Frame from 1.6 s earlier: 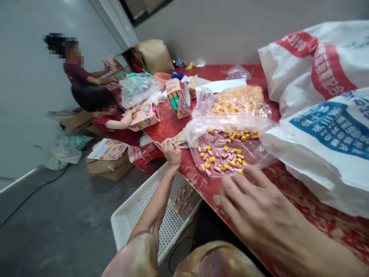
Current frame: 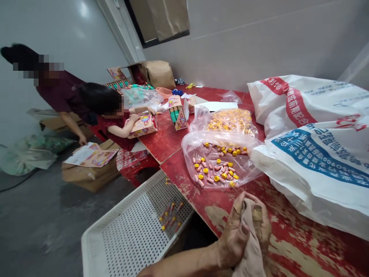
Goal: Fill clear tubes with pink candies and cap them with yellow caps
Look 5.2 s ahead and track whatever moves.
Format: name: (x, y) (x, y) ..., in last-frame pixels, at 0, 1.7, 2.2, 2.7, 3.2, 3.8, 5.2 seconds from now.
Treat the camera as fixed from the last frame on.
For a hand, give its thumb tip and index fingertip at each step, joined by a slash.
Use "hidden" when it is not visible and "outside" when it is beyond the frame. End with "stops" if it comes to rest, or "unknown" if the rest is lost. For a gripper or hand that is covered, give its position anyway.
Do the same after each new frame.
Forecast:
beige cloth rag: (251, 242) hidden (193, 181) (179, 158) (167, 139) stops
left hand: (244, 223)/(248, 195) (207, 191)/(232, 189) (193, 173)/(190, 169) unknown

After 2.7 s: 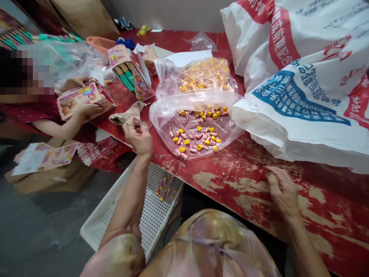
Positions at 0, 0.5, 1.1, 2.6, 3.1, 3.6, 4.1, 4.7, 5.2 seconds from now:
beige cloth rag: (151, 136) (126, 115) stops
pink candy with yellow cap: hidden hidden hidden hidden hidden (201, 121) (256, 162) (253, 169) (249, 178)
clear plastic tube: hidden hidden hidden hidden hidden hidden (306, 168) (271, 173) (256, 183)
right hand: (267, 175)/(262, 168) (222, 173)/(223, 176) (217, 137)/(212, 135) (308, 131)/(304, 133) unknown

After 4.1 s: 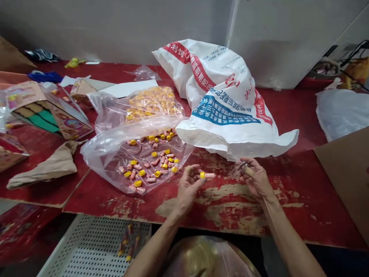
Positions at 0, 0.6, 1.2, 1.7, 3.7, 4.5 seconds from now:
pink candy with yellow cap: (206, 175) (207, 182) (208, 191) hidden hidden hidden
clear plastic tube: (241, 166) (220, 181) (215, 194) hidden hidden hidden
left hand: (205, 179)/(198, 168) (206, 185)/(202, 180) (204, 193)/(209, 189) (192, 189)/(196, 184) (157, 142)/(161, 141) (196, 181)/(193, 175)
right hand: (243, 167)/(242, 161) (224, 183)/(228, 176) (213, 191)/(213, 192) (218, 188)/(215, 190) unknown

